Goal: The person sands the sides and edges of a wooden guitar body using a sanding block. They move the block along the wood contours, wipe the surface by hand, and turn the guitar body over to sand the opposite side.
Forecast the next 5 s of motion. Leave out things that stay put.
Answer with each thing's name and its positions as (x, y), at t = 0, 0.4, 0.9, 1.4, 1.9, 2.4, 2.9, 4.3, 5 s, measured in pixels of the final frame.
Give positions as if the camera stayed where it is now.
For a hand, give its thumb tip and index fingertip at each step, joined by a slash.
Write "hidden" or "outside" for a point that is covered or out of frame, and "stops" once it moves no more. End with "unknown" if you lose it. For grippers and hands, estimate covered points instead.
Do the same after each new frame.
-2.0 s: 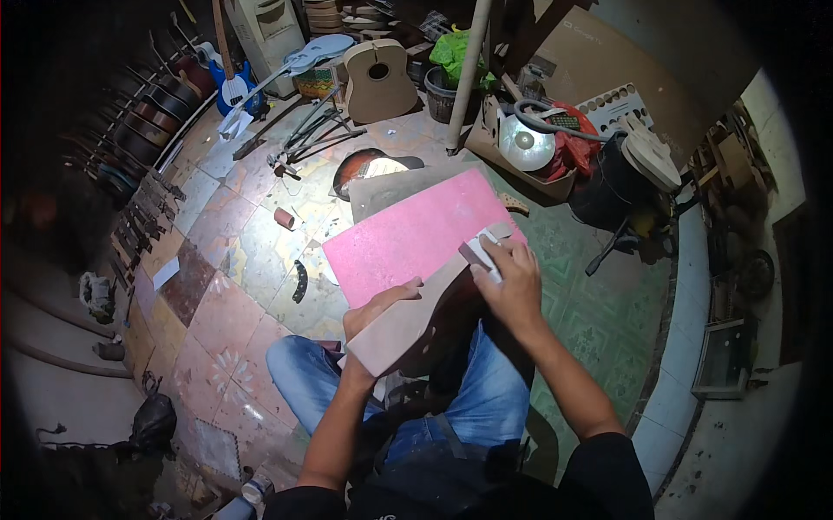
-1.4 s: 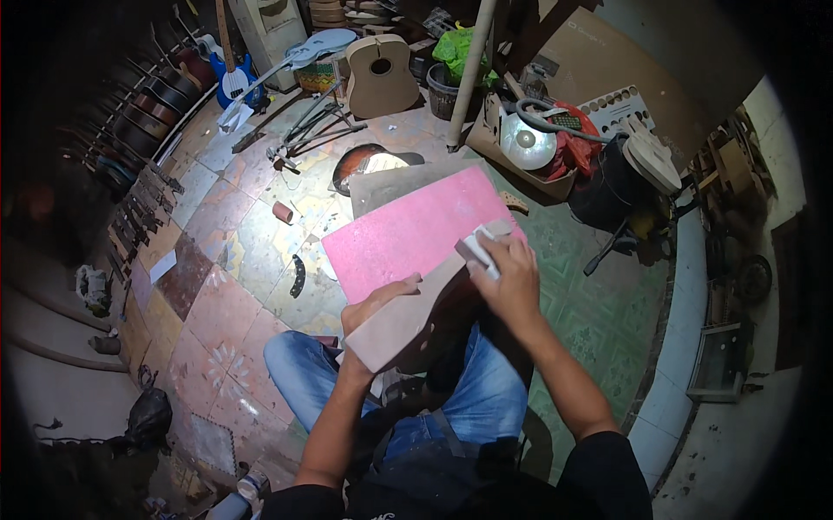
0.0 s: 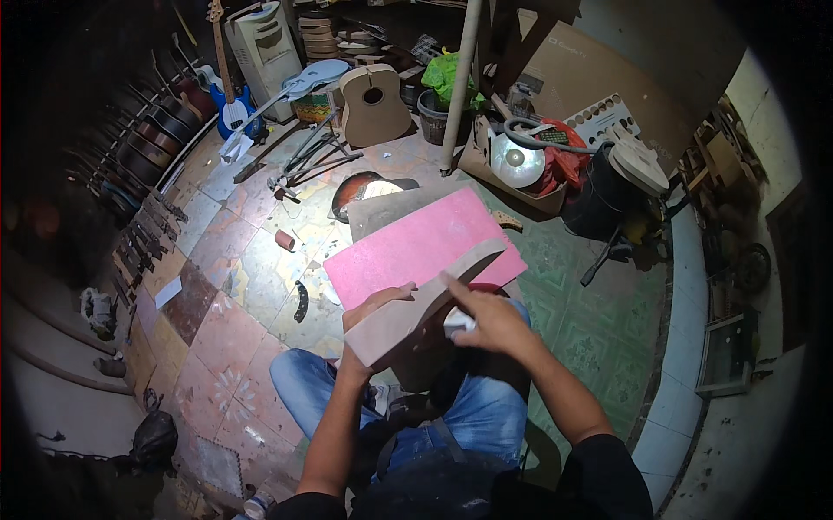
unfinished wooden guitar body: (422, 309) (417, 306) (428, 298) (445, 293) (442, 288) (434, 287) (429, 285) (428, 294) (414, 291)
sanding block: (458, 322) (479, 291) (520, 251) (475, 261) (507, 241) (487, 244) (463, 262) (488, 239) (450, 257)
left hand: (419, 325)/(409, 294) (410, 326)/(400, 297) (415, 317)/(410, 281) (439, 318)/(437, 280) (439, 313)/(440, 280) (435, 310)/(433, 273) (432, 305)/(428, 268) (428, 311)/(426, 278) (409, 313)/(403, 278)
right hand: (457, 338)/(445, 270) (478, 307)/(488, 244) (510, 256)/(526, 236) (468, 274)/(481, 251) (494, 249)/(510, 234) (479, 257)/(495, 240) (457, 272)/(479, 251) (483, 250)/(493, 231) (443, 269)/(464, 250)

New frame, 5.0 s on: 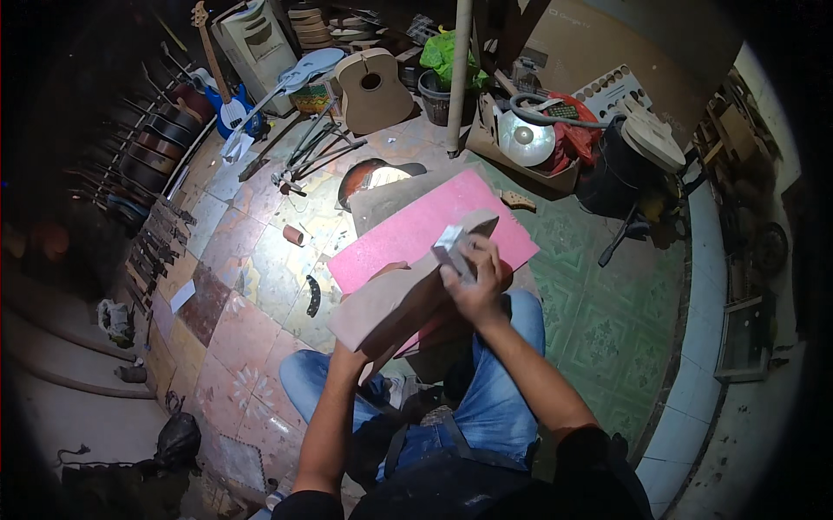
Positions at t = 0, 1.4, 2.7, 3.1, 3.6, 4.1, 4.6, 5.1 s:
unfinished wooden guitar body: (414, 291) (423, 292) (428, 301) (436, 294) (434, 297) (421, 292) (430, 294) (431, 294)
sanding block: (453, 251) (482, 241) (483, 245) (509, 222) (496, 239) (461, 262) (504, 232) (501, 233)
left hand: (409, 315)/(401, 278) (410, 323)/(400, 284) (426, 321)/(424, 289) (431, 318)/(429, 283) (431, 320)/(429, 285) (425, 316)/(415, 276) (432, 321)/(423, 282) (428, 323)/(422, 283)
right hand: (446, 264)/(468, 243) (474, 251)/(489, 236) (478, 263)/(487, 235) (499, 235)/(514, 213) (490, 253)/(502, 233) (450, 278)/(469, 256) (484, 245)/(502, 231) (488, 244)/(508, 232)

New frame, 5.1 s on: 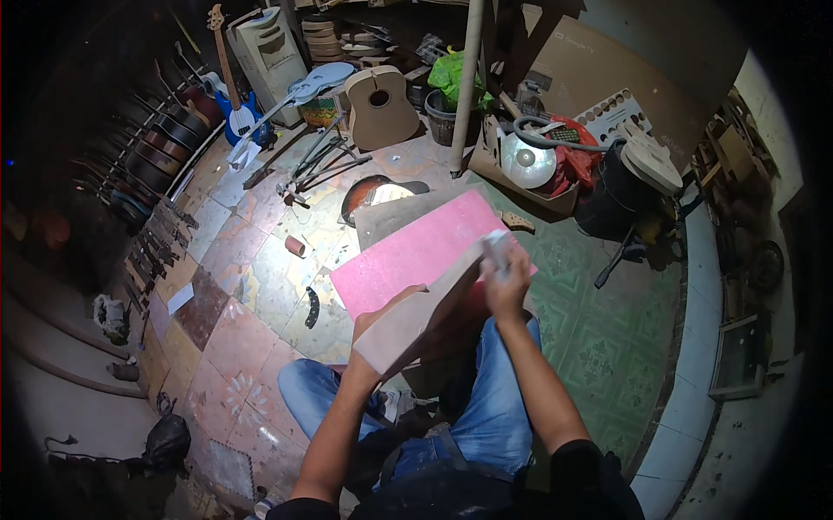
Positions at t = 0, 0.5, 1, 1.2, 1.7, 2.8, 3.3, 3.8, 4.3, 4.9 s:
unfinished wooden guitar body: (429, 308) (422, 313) (429, 313) (429, 314) (419, 316) (418, 308) (419, 310) (425, 308) (414, 314) (413, 303)
sanding block: (496, 253) (461, 282) (488, 257) (501, 246) (466, 271) (465, 268) (501, 251) (499, 246) (467, 267) (481, 249)
left hand: (426, 336)/(422, 298) (418, 331)/(417, 300) (421, 330)/(423, 300) (422, 331)/(424, 300) (415, 334)/(415, 305) (418, 333)/(411, 293) (418, 332)/(409, 293) (426, 330)/(420, 293) (411, 336)/(407, 299) (404, 328)/(399, 289)
right hand: (483, 264)/(502, 252) (461, 294)/(470, 267) (484, 270)/(494, 248) (486, 264)/(495, 239) (465, 285)/(473, 257) (456, 278)/(474, 262) (485, 257)/(499, 249) (490, 258)/(502, 235) (464, 280)/(476, 255) (474, 254)/(489, 239)

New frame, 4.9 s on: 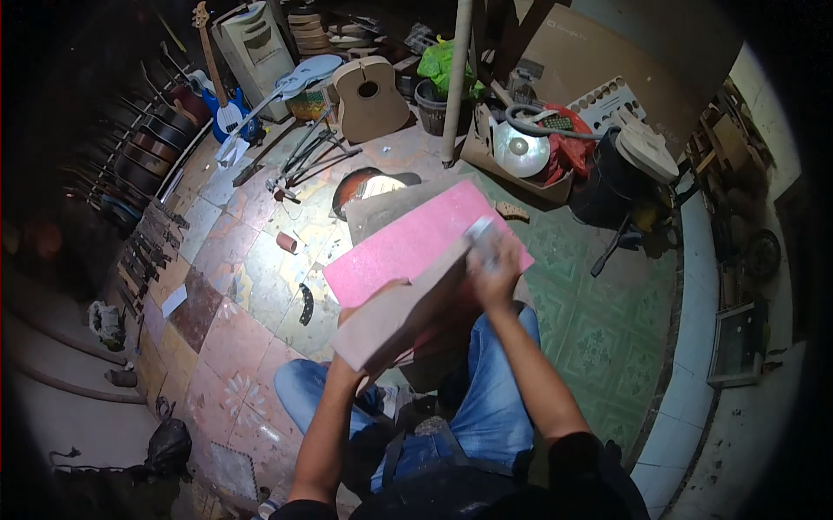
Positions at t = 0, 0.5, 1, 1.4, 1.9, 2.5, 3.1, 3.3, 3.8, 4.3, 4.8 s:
unfinished wooden guitar body: (414, 299) (399, 277) (384, 283) (384, 278) (388, 284) (399, 297) (401, 301) (399, 306) (412, 308) (413, 312) (408, 315)
sanding block: (483, 242) (493, 245) (472, 260) (474, 261) (486, 248) (430, 279) (418, 310) (423, 306) (438, 298) (444, 300) (429, 322)
left hand: (405, 326)/(400, 285) (366, 292)/(345, 263) (425, 279)/(323, 294) (396, 263)/(316, 280) (346, 282)/(325, 257) (401, 317)/(382, 276) (405, 328)/(390, 292) (408, 330)/(389, 293) (417, 333)/(408, 305) stops
right hand: (476, 247)/(491, 231) (491, 258)/(495, 230) (470, 274)/(480, 244) (470, 275)/(482, 245) (478, 264)/(487, 233) (425, 294)/(439, 270) (420, 323)/(429, 285) (421, 325)/(427, 288) (425, 323)/(431, 286) (432, 321)/(437, 289) (429, 335)/(434, 299)

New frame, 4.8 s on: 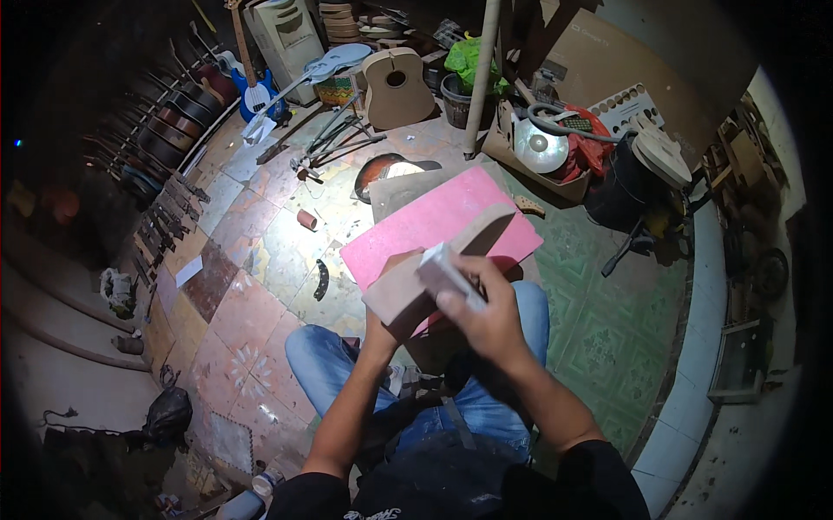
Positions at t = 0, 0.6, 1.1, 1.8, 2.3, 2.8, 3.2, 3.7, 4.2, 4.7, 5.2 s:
unfinished wooden guitar body: (427, 276) (427, 278) (430, 267) (428, 266) (433, 270) (432, 266) (435, 270) (434, 271) (426, 270) (436, 280) (408, 256)
sanding block: (448, 278) (453, 269) (438, 284) (460, 250) (457, 265) (446, 282) (464, 256) (456, 281) (443, 281) (493, 225) (497, 229)
left hand: (439, 295)/(426, 260) (435, 299)/(423, 268) (437, 308)/(421, 263) (427, 301)/(413, 258) (439, 299)/(425, 259) (438, 297)/(421, 253) (442, 295)/(429, 258) (445, 297)/(434, 259) (434, 293)/(425, 256) (429, 296)/(419, 255) (369, 261)/(358, 233)
right hand: (447, 290)/(454, 258) (444, 283)/(452, 254) (435, 301)/(456, 269) (440, 268)/(460, 245) (445, 276)/(469, 250) (439, 295)/(463, 264) (452, 272)/(472, 247) (449, 291)/(473, 263) (442, 291)/(467, 263) (487, 232)/(506, 217) (494, 241)/(499, 216)

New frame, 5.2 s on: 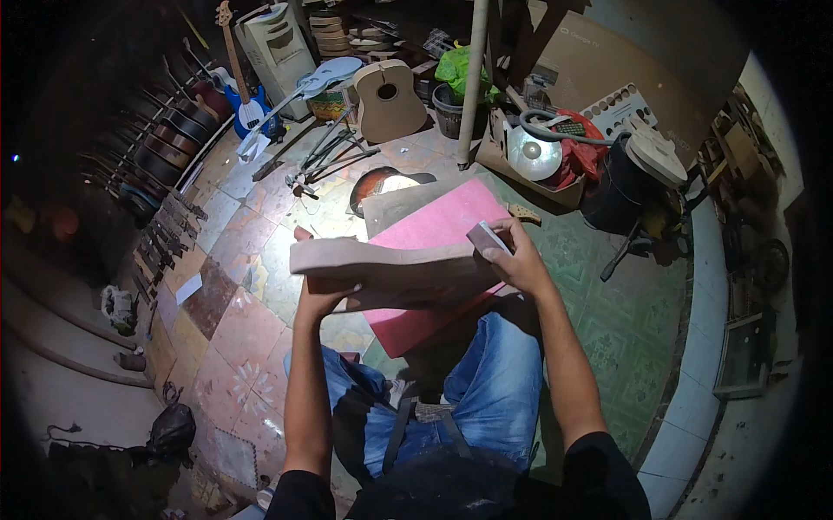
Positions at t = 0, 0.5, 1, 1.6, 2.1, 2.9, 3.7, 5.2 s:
unfinished wooden guitar body: (401, 273) (397, 270) (386, 276) (385, 273) (402, 284) (443, 309) (461, 312) (448, 309)
sanding block: (489, 243) (476, 263) (465, 271) (471, 272) (489, 246) (488, 259) (527, 243) (498, 260)
left hand: (364, 279)/(352, 251) (365, 253)/(327, 252) (350, 256)/(320, 257) (333, 253)/(281, 244) (356, 297)/(310, 248) (440, 327)/(435, 294) (449, 335)/(443, 301) (443, 328)/(434, 295)
right hand: (487, 256)/(492, 229) (464, 281)/(485, 252) (456, 289)/(477, 259) (461, 292)/(483, 263) (482, 260)/(498, 236) (486, 277)/(496, 252) (509, 262)/(521, 240) (497, 278)/(507, 252)

